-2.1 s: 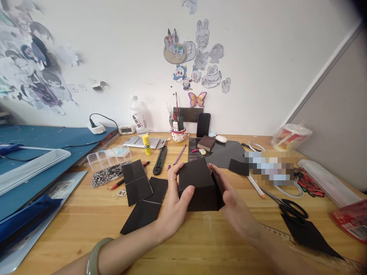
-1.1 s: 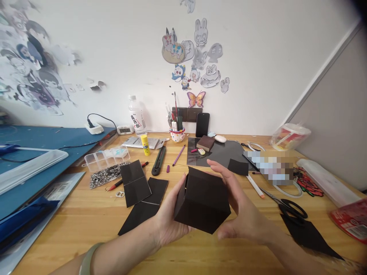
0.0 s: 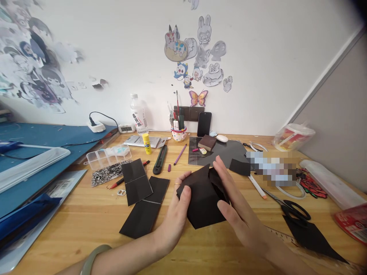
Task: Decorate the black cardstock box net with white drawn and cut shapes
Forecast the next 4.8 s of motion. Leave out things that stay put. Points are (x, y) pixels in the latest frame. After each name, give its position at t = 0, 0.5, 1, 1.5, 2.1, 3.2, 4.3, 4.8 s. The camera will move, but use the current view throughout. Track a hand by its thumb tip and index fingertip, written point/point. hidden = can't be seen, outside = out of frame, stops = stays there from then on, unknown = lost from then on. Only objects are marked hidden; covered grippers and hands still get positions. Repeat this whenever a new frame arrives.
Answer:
black cardstock box net: (204, 197) (204, 198) (205, 206) (207, 203) (210, 193) (211, 185) (199, 182) (198, 183)
left hand: (186, 183)/(190, 173) (194, 216)/(187, 174) (196, 232)/(189, 177) (203, 223)/(193, 175) (209, 205)/(196, 174) (207, 222)/(211, 217) (219, 206)/(219, 202) unknown
right hand: (218, 200)/(217, 165) (232, 242)/(223, 169) (240, 235)/(228, 173) (235, 227)/(226, 175) (221, 173)/(213, 169) (208, 203)/(199, 198) (284, 183)/(287, 184) (288, 189)/(292, 196)

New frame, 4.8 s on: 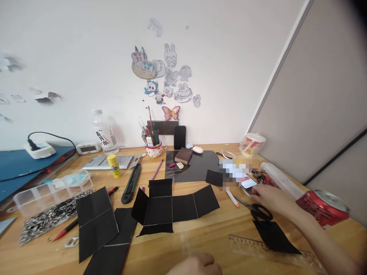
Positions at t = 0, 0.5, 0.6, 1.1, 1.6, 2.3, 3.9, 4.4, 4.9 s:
white tape roll: hidden (261, 181) (254, 177) (181, 190) (159, 163) (186, 157) (282, 181) (276, 178) (268, 173)
creased black cardstock pieces: (104, 231) (104, 231) (104, 231) (104, 231) (104, 231) (104, 231) (100, 247) (139, 168) (142, 181)
right hand: (253, 192)/(257, 198) (267, 180)/(271, 187) (264, 172)/(264, 181) (198, 176)/(197, 197) (166, 176)/(165, 190) (176, 163)/(180, 164) (261, 184)/(255, 183) (255, 175)/(251, 177) (251, 172)/(249, 171)

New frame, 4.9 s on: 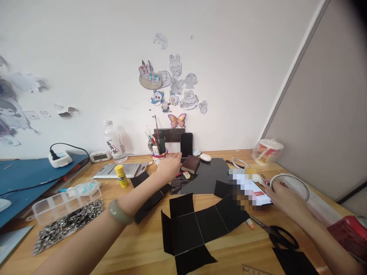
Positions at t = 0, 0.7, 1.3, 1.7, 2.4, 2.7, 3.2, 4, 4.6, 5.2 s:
black cardstock box net: (199, 228) (210, 220) (205, 230) (204, 223) (195, 230) (195, 233) (191, 222) (200, 208) (198, 253) (204, 255)
white tape roll: (289, 189) (290, 194) (272, 189) (276, 203) stops
left hand: (184, 165)/(183, 157) (201, 226)/(211, 221) (184, 273)/(190, 233) outside/(181, 230) (178, 274)/(184, 259) (175, 253)/(186, 233) (164, 223)/(178, 208) (175, 212)/(177, 222) (176, 233)/(183, 234) (182, 229)/(184, 237)
right hand: (268, 186)/(265, 184) (270, 192)/(271, 199) (269, 184)/(269, 181) outside/(189, 237) (236, 261)/(207, 235) (234, 255)/(207, 227) (231, 270)/(210, 214) (212, 196)/(213, 201) (208, 228)/(222, 244) (208, 222)/(200, 221)

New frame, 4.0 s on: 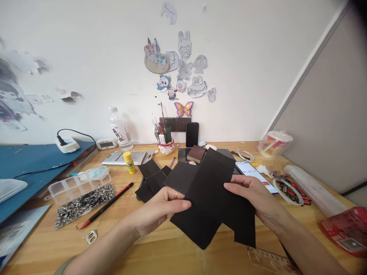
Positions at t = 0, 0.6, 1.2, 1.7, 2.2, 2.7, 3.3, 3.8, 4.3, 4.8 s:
black cardstock box net: (209, 195) (207, 234) (213, 236) (211, 236) (210, 221) (210, 197) (209, 194) (207, 196) (198, 210) (202, 222)
left hand: (188, 197)/(188, 206) (189, 216)/(194, 216) (194, 213)/(195, 219) (199, 211)/(198, 221) (202, 211)/(204, 210) (193, 205)/(202, 192) (188, 203)/(198, 189) (192, 198)/(194, 198) (188, 185)/(192, 195) (189, 225)/(194, 224)
right hand: (224, 183)/(223, 189) (218, 213)/(232, 227) (218, 207)/(210, 206) (224, 210)/(209, 215) (231, 222)/(214, 217) (222, 210)/(211, 206) (232, 205)/(222, 205) (234, 208)/(230, 202) (221, 206)/(203, 203) (225, 230)/(206, 228)

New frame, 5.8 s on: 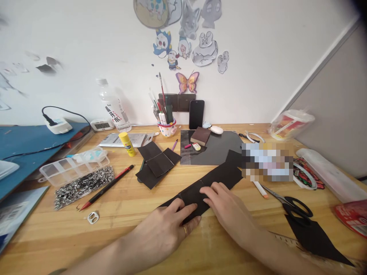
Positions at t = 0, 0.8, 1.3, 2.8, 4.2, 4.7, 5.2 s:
black cardstock box net: (198, 196) (200, 194) (202, 189) (204, 203) (203, 216) (201, 207) (201, 201)
left hand: (189, 228)/(200, 216) (190, 240)/(204, 231) (193, 242)/(198, 226) (202, 232)/(196, 208) (188, 244)/(198, 239) (187, 241)/(194, 246) (205, 253)/(201, 223)
right hand: (210, 199)/(203, 193) (201, 221)/(190, 201) (206, 215)/(197, 195) (214, 212)/(203, 194) unknown

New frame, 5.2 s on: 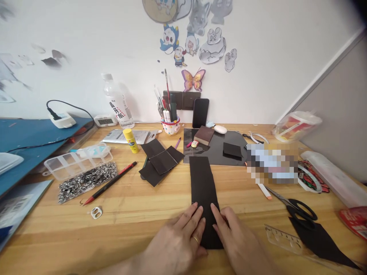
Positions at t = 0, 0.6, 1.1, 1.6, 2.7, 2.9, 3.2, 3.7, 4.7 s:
black cardstock box net: (205, 200) (206, 200) (211, 203) (215, 219) (217, 232) (219, 196) (224, 198) (225, 182) (230, 161)
left hand: (208, 253)/(204, 222) (201, 231)/(207, 212) (203, 232)/(210, 223) (199, 246)/(208, 226) (199, 225)/(205, 219) (206, 192)/(204, 203) (205, 182)/(216, 191) (221, 176)/(216, 168) (205, 174)/(188, 142)
right hand: (217, 226)/(210, 206) (216, 214)/(214, 206) (220, 176)/(216, 167) (221, 216)/(232, 178) (229, 236)/(212, 224) (226, 190)/(217, 189) (237, 182)/(221, 184) (243, 178)/(233, 182) (261, 162)/(270, 177)

